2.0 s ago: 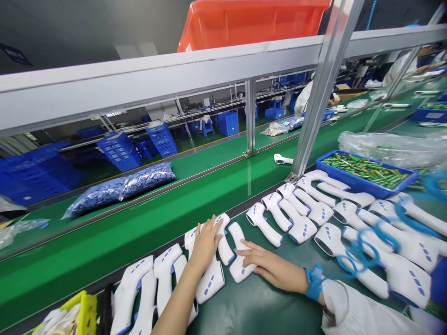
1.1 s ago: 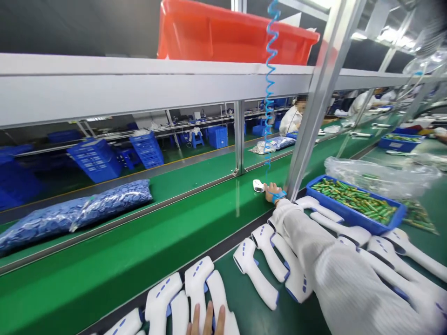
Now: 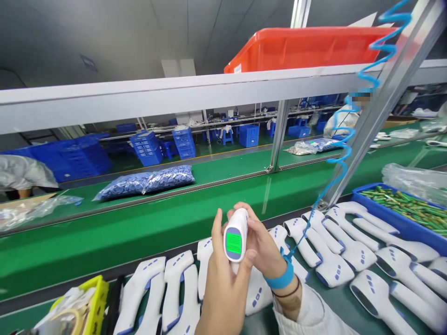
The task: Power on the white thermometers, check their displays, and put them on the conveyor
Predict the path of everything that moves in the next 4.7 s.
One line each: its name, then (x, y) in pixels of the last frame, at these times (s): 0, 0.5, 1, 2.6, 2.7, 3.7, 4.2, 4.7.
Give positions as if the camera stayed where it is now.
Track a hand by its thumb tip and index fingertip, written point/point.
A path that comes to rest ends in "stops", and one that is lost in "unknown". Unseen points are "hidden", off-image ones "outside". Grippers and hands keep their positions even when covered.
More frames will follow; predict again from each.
white infrared thermometer: (236, 237) (238, 237) (236, 236) (187, 241) (188, 242) (195, 241) (214, 230) (205, 233)
white infrared thermometer: (281, 242) (281, 242) (281, 242) (281, 242) (281, 242) (275, 196) (262, 207) (255, 222)
left hand: (245, 242)/(217, 215) (249, 245)/(225, 214) (247, 243)/(220, 214) (162, 243)/(177, 232) (164, 244)/(178, 232) (182, 229)/(184, 219) (210, 221)/(194, 208) unknown
right hand: (245, 218)/(238, 208) (245, 217)/(239, 212) (245, 223)/(238, 211) (218, 268)/(217, 265) (218, 269)/(219, 261) (272, 212)/(260, 189) (269, 200)/(257, 201) (248, 212)/(251, 203)

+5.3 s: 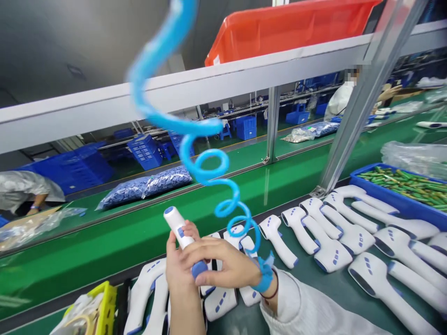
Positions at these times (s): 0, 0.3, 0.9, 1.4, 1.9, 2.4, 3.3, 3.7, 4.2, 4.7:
white infrared thermometer: (183, 237) (182, 240) (174, 242) (174, 242) (189, 231) (203, 220) (67, 271) stops
white infrared thermometer: (235, 236) (235, 236) (235, 236) (235, 249) (230, 205) (229, 215) (227, 227) (225, 227) (223, 226) (215, 224)
left hand: (183, 229)/(186, 221) (176, 235)/(181, 225) (154, 241)/(161, 228) (170, 232)/(170, 224) unknown
right hand: (195, 286)/(181, 273) (199, 276)/(182, 274) (210, 238)/(203, 235) (242, 237)/(237, 228) (238, 200)/(241, 193) (238, 199)/(237, 193) (235, 207)/(231, 203) (235, 209)/(229, 201) (232, 222)/(226, 201) (224, 223)/(221, 197)

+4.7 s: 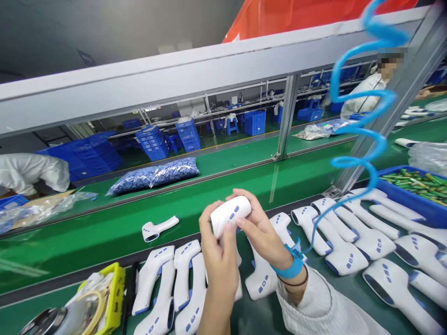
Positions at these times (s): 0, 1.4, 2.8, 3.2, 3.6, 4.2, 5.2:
white infrared thermometer: (230, 217) (191, 229) (220, 236) (57, 254) stops
white infrared thermometer: (261, 277) (261, 277) (252, 207) (238, 216) (239, 221) (243, 223) (237, 218)
left hand: (225, 220)/(215, 205) (172, 223)/(182, 216) (223, 219)/(213, 213) (242, 225)/(231, 203) (253, 232)/(234, 202) (254, 233)/(239, 202) (239, 224)/(225, 200)
right hand: (238, 218)/(235, 190) (223, 243)/(218, 231) (259, 187)/(255, 182) (251, 194)/(243, 195) (249, 203)/(242, 194) (251, 205)/(247, 199) (242, 219)/(243, 197)

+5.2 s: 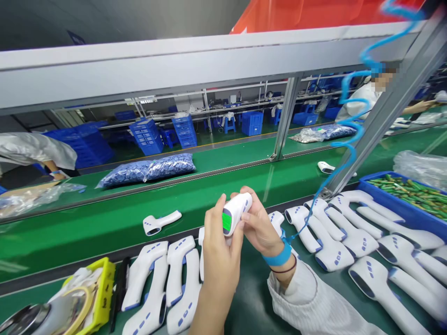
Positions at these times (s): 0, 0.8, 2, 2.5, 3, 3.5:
white infrared thermometer: (236, 214) (199, 225) (190, 225) (197, 207) (208, 210) (215, 210)
white infrared thermometer: (328, 168) (328, 168) (328, 168) (292, 182) (265, 192) (245, 200)
left hand: (237, 220)/(224, 196) (192, 215)/(198, 208) (181, 218)/(172, 204) (208, 214)/(190, 198) (217, 214)/(209, 194) (209, 204)/(207, 197)
right hand: (241, 215)/(242, 193) (213, 262)/(198, 253) (223, 231)/(225, 218) unknown

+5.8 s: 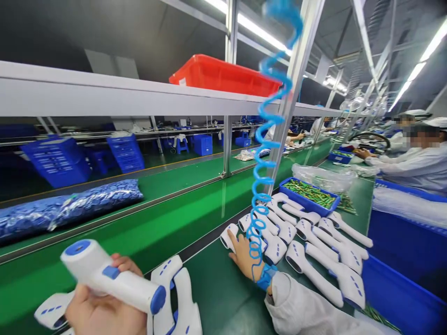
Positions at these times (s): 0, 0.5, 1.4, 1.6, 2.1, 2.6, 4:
white infrared thermometer: (231, 236) (217, 195) (200, 214) (190, 225) (88, 231) (104, 239) (177, 258)
white infrared thermometer: (110, 275) (125, 260) (163, 245) (143, 246) stops
left hand: (98, 274)/(106, 259) (112, 264)/(94, 257) (163, 232)/(144, 234) (173, 231)/(177, 218) (82, 203)/(90, 201) (98, 212)/(105, 211) (192, 260)/(170, 230)
right hand: (229, 251)/(225, 229) (211, 212)/(211, 191) (198, 212)/(203, 198) (194, 209)/(193, 208) outside outside (183, 228)/(177, 221)

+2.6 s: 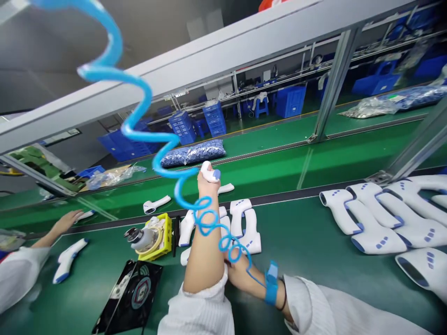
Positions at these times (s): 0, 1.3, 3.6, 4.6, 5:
white infrared thermometer: (210, 173) (249, 192) (203, 197) (213, 187) (227, 185)
white infrared thermometer: (238, 215) (238, 215) (238, 215) (252, 176) (259, 176)
left hand: (206, 157)/(209, 158) (264, 201)/(249, 175) (186, 191)/(195, 184) (214, 184)/(204, 177) (236, 189)/(223, 174)
right hand: (219, 269)/(211, 272) (259, 177)/(254, 172) (234, 198)/(231, 195) (262, 169)/(263, 159) (267, 168)/(267, 158)

